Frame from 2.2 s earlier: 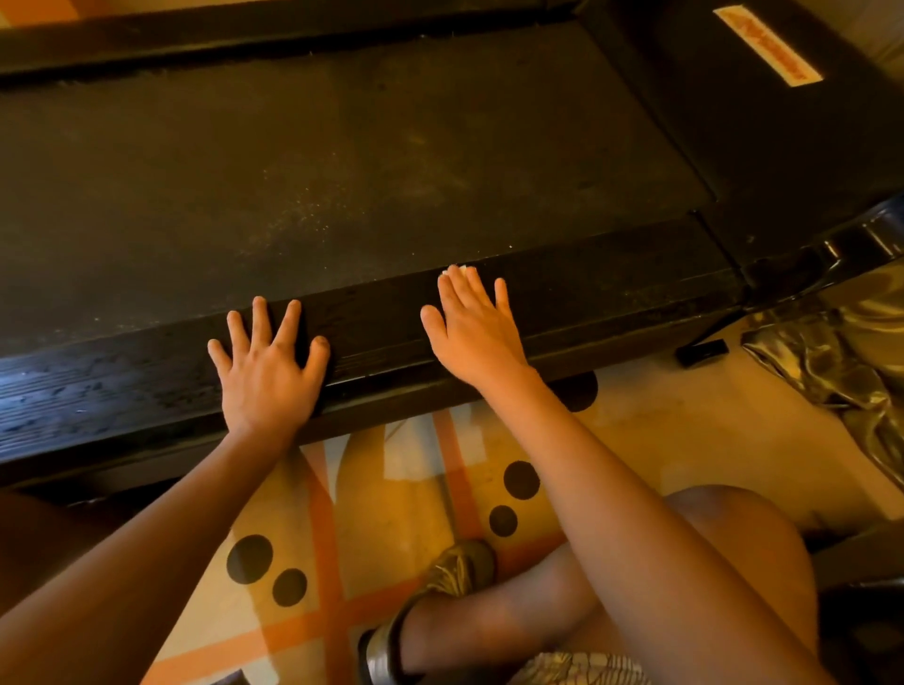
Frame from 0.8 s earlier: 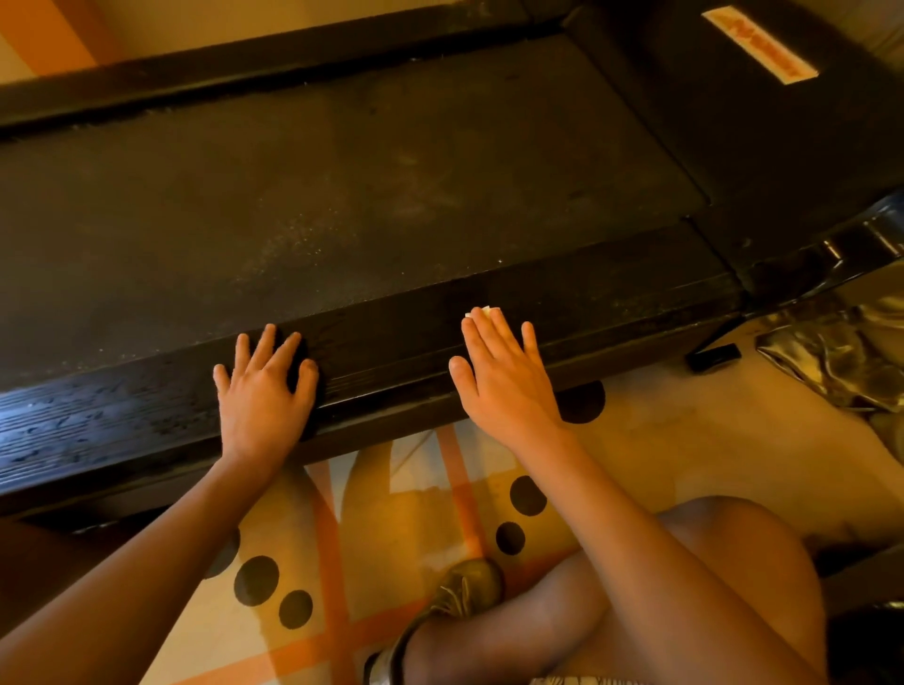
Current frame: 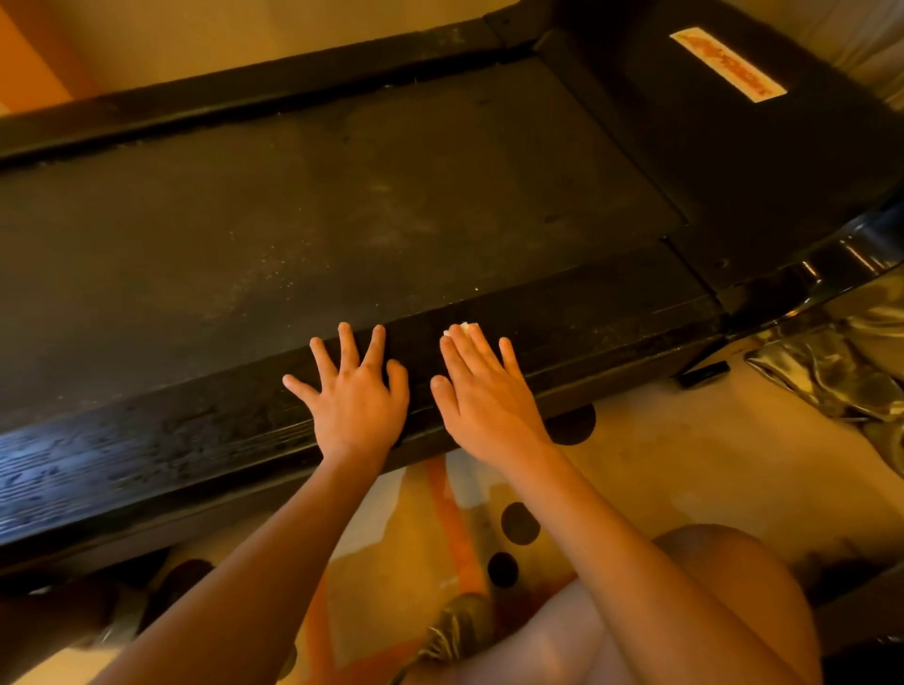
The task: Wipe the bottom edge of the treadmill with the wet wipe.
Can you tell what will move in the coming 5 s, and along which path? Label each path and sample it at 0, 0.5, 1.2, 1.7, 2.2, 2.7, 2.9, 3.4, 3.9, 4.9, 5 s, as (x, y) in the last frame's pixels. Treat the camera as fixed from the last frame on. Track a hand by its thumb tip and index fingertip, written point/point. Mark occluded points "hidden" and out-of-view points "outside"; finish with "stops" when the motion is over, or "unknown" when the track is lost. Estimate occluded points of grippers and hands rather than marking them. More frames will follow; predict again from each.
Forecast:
white wet wipe: (460, 328) (468, 334) (461, 307) (480, 318) (466, 313) (479, 312) (448, 315) (487, 299) (448, 337) (463, 367) (485, 353)
right hand: (437, 372)/(446, 330) (447, 380)/(452, 337) (439, 337)/(450, 304) (459, 354)/(467, 316) (452, 350)/(456, 312) (459, 347)/(466, 310) (424, 349)/(432, 315) (462, 325)/(470, 295) (433, 388)/(434, 340) (449, 422)/(450, 372) (475, 400)/(476, 354)

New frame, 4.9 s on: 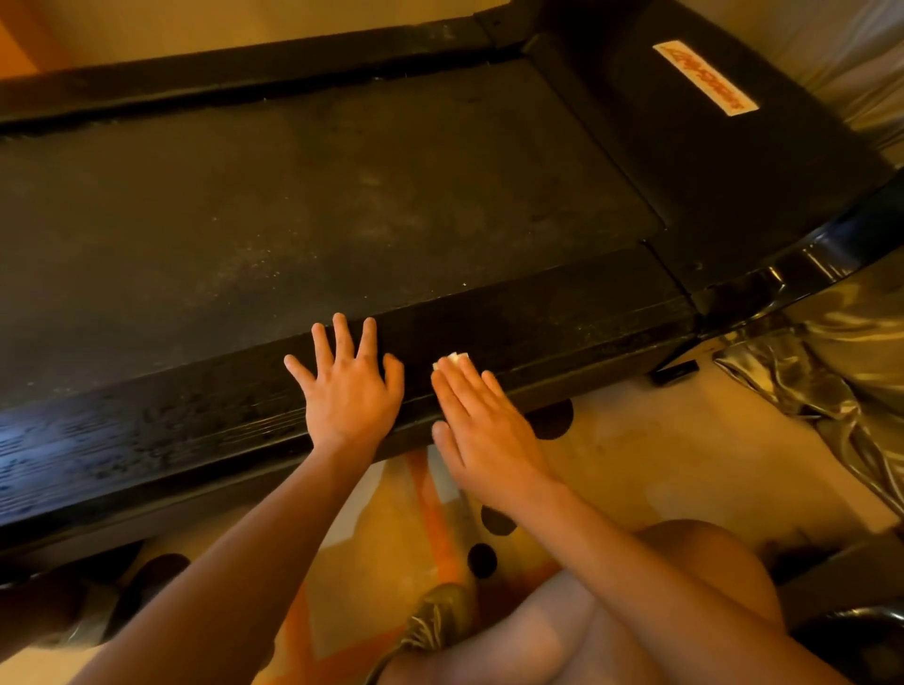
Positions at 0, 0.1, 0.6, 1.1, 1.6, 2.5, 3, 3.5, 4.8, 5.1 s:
white wet wipe: (452, 359) (474, 346) (498, 335) (472, 338) (500, 284) (460, 317) (504, 306) (463, 346) (488, 353) (498, 305)
right hand: (438, 412)/(438, 364) (463, 391)/(465, 347) (472, 391)/(482, 343) (460, 383)/(460, 338) (474, 310)/(482, 285) (441, 350)/(445, 314) (473, 349)/(488, 306) (439, 408)/(449, 348) (465, 408)/(473, 356) (461, 341)/(475, 305)

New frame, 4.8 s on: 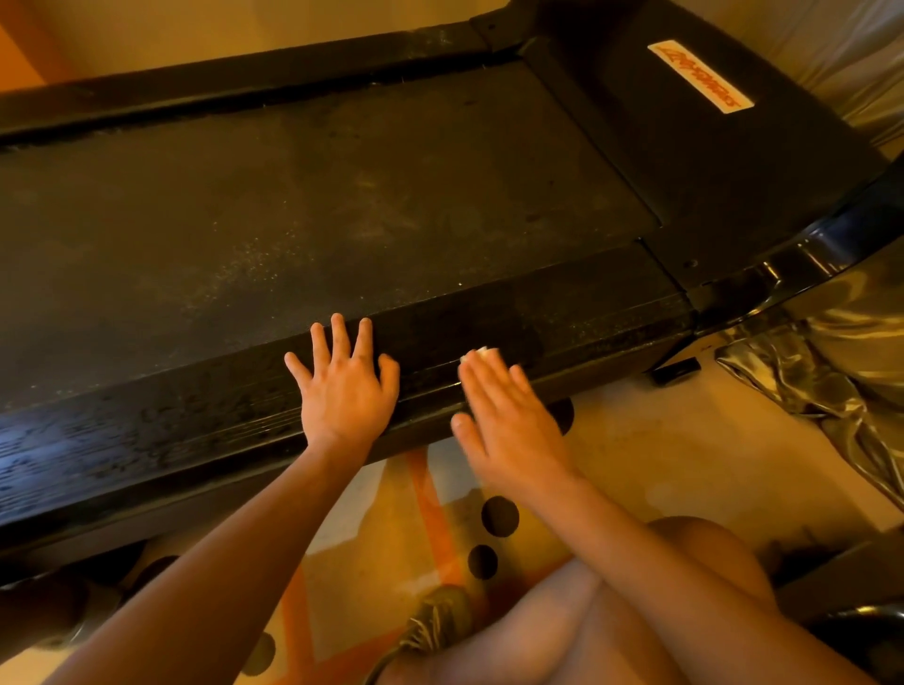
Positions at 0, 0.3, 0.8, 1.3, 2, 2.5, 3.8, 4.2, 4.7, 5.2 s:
white wet wipe: (480, 352) (490, 305) (459, 307) (504, 290) (518, 309) (493, 340) (514, 274) (526, 272) (455, 317) (504, 291)
right hand: (458, 407)/(466, 355) (454, 340)/(468, 305) (445, 336)/(450, 302) (477, 325)/(488, 291) (493, 350)/(501, 311) (459, 398)/(480, 343) (460, 312)/(491, 279) (486, 305)/(504, 274) (440, 355)/(441, 315) (488, 317)/(488, 290)

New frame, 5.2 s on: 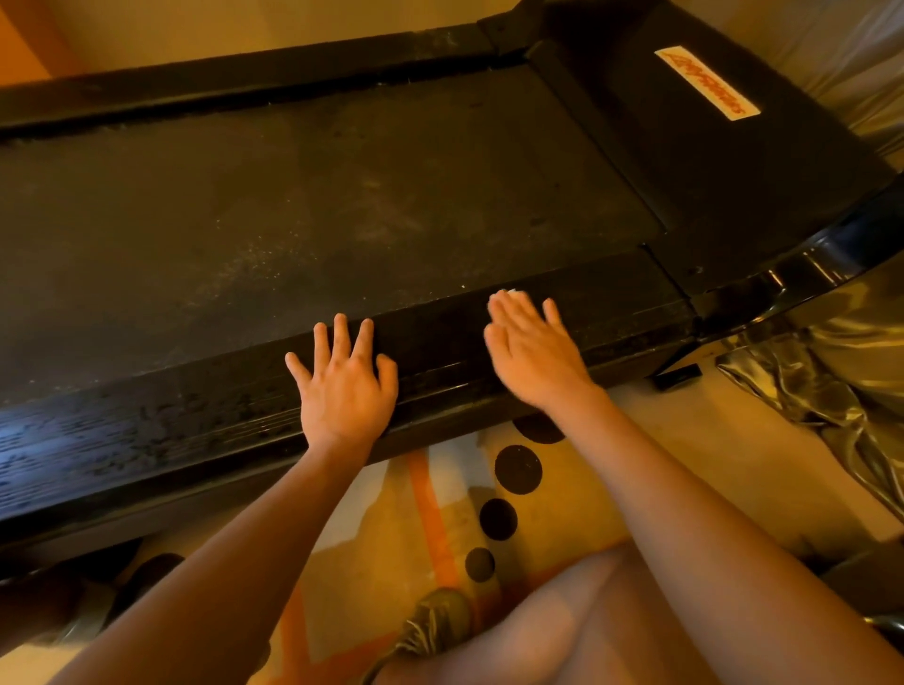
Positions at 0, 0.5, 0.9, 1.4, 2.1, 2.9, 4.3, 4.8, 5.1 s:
white wet wipe: (507, 294) (524, 294) (512, 301) (485, 353) (505, 348) (542, 270) (539, 305) (533, 321) (566, 316)
left hand: (381, 352)/(364, 317) (384, 353)/(364, 318) (384, 353)/(364, 318) (382, 354)/(362, 319) (384, 353)/(364, 317) (429, 342)/(407, 305) stops
right hand: (491, 319)/(491, 292) (496, 322)/(501, 296) (488, 333)/(488, 306) (484, 392)/(476, 350) (492, 397)/(493, 350) (520, 295)/(527, 270) (521, 346)/(525, 305) (511, 369)/(514, 326) (552, 358)/(550, 321)

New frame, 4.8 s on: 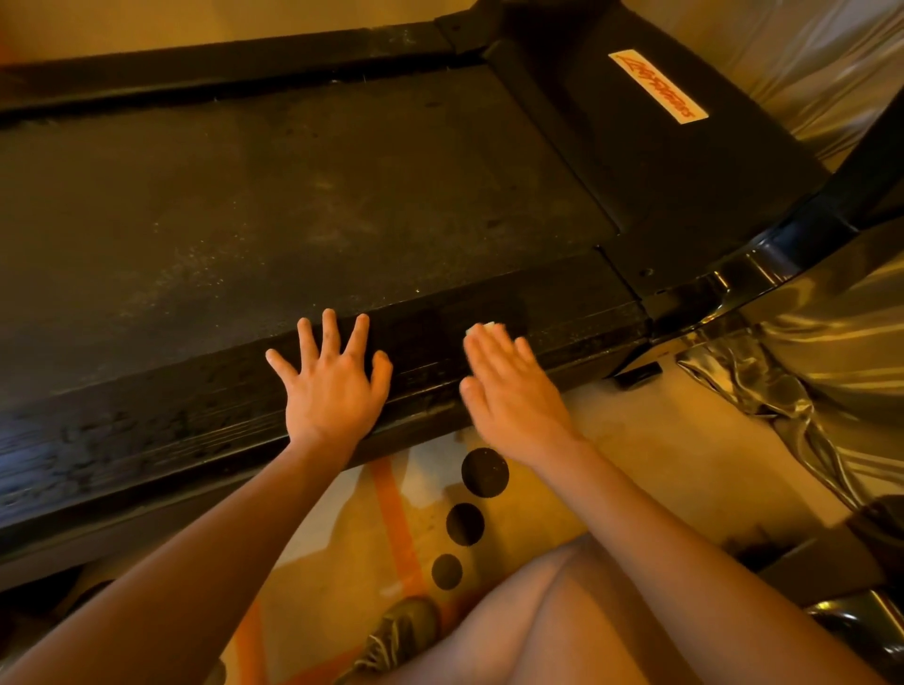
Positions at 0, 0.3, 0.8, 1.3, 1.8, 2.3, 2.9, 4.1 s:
white wet wipe: (484, 326) (518, 321) (480, 350) (502, 271) (480, 287) (487, 307) (506, 317) (513, 313)
right hand: (463, 376)/(466, 332) (503, 364)/(503, 326) (471, 402)/(468, 357) (473, 297)/(488, 271) (463, 318)/(469, 286) (475, 343)/(473, 308) (496, 357)/(497, 319) (497, 344)/(496, 309)

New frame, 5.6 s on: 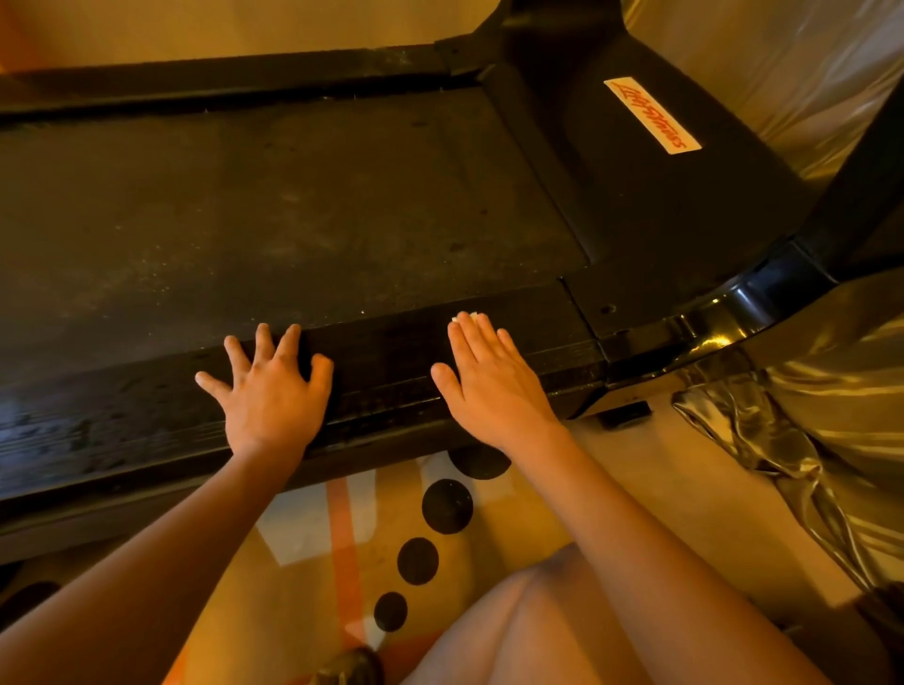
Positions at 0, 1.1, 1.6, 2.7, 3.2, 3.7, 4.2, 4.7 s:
white wet wipe: (469, 316) (478, 335) (485, 334) (473, 288) (480, 296) (481, 297) (483, 296) (488, 289)
left hand: (319, 353)/(294, 323) (319, 352)/(292, 323) (320, 353)/(297, 321) (336, 359)/(314, 324) (336, 358)/(313, 325) (334, 358)/(312, 325) stops
right hand: (439, 364)/(456, 318) (450, 380)/(467, 334) (457, 371)/(472, 328) (443, 322)/(457, 290) (453, 333)/(463, 298) (455, 331)/(465, 298) (459, 331)/(468, 297) (461, 326)/(474, 292)

